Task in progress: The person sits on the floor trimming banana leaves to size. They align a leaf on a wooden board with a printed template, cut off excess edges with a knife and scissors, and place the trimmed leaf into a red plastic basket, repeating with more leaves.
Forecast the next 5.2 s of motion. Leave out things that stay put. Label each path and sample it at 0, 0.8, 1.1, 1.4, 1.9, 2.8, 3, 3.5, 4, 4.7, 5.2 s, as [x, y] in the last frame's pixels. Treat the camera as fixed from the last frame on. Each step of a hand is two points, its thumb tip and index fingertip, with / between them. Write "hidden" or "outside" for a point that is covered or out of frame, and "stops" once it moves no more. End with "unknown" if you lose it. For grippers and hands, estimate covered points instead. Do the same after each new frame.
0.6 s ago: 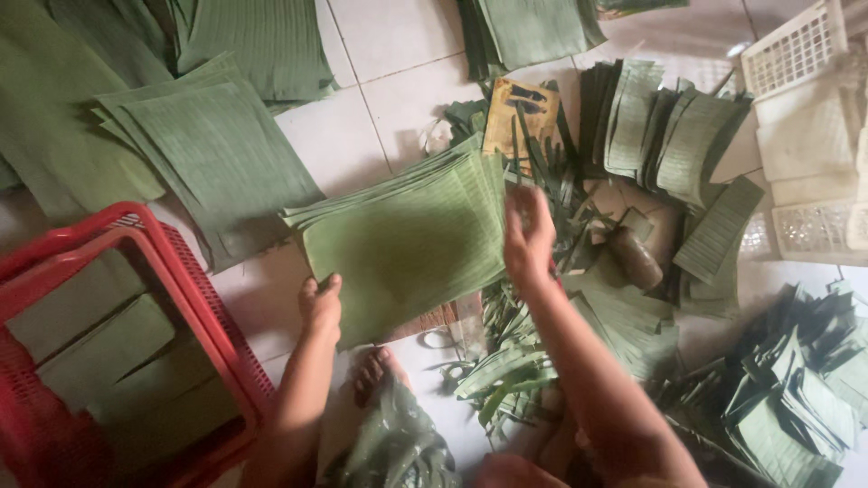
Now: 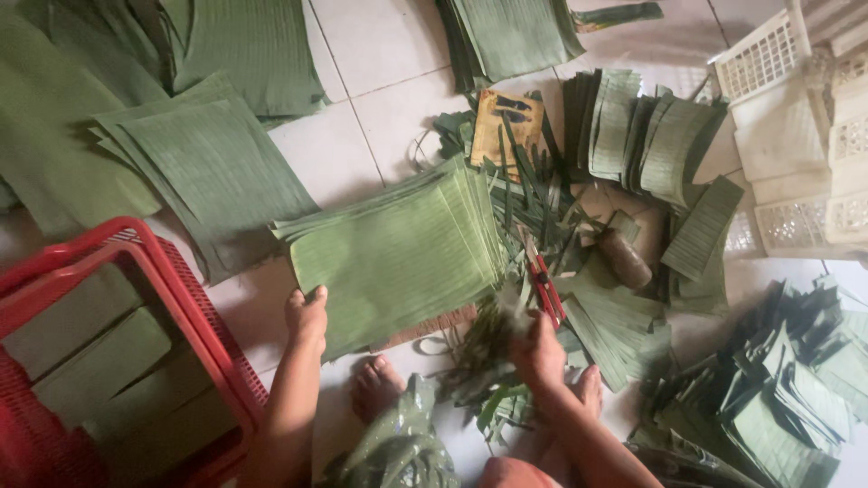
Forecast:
yellow printed template card: [507, 131] [507, 131] [507, 131] [507, 131] [507, 131] [511, 123] [515, 119] [612, 112] [405, 269] [393, 270] [391, 269]
long metal ruler: [513, 301] [565, 248] stops
left hand: [324, 282]/[319, 288] [409, 194]/[399, 194] [411, 197]/[404, 199] [409, 200]/[396, 176] [301, 273]/[298, 275] [320, 289]/[328, 293] [324, 290]/[325, 300] [319, 293]/[318, 288] [322, 295]/[322, 297] [311, 294]/[316, 289] [364, 286]/[332, 249]
right hand: [518, 335]/[531, 316] [462, 290]/[451, 306] [464, 284]/[449, 317] [461, 284]/[464, 321] [467, 161]/[459, 152] [472, 158]/[492, 119] [486, 145]/[507, 115] [629, 146]/[633, 135] [447, 262]/[452, 257] [428, 255]/[436, 252] [428, 256]/[433, 251]

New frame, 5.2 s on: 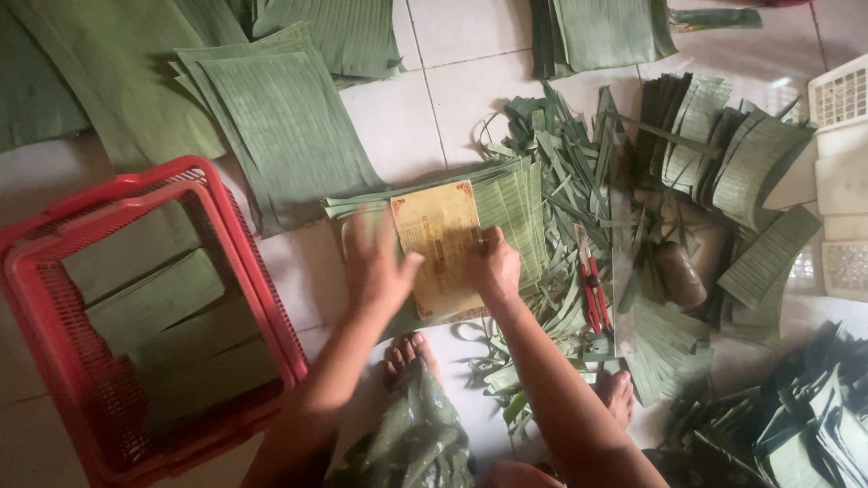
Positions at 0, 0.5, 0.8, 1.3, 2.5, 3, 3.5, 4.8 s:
red utility knife: [591, 285] [591, 285] [596, 274] [478, 231] [481, 225] [477, 220] [480, 254] [480, 270]
left hand: [413, 263]/[389, 221] [447, 276]/[449, 216] [455, 286]/[448, 219] [439, 283]/[444, 220] [446, 297]/[442, 220] [446, 296]/[446, 221] [434, 275]/[445, 217] [444, 284]/[445, 218]
right hand: [478, 242]/[483, 238] [548, 261]/[560, 254] [595, 283]/[605, 280] [474, 253]/[481, 224] [475, 239]/[487, 231] [466, 228]/[478, 216] [480, 270]/[488, 254] [478, 296]/[485, 285]

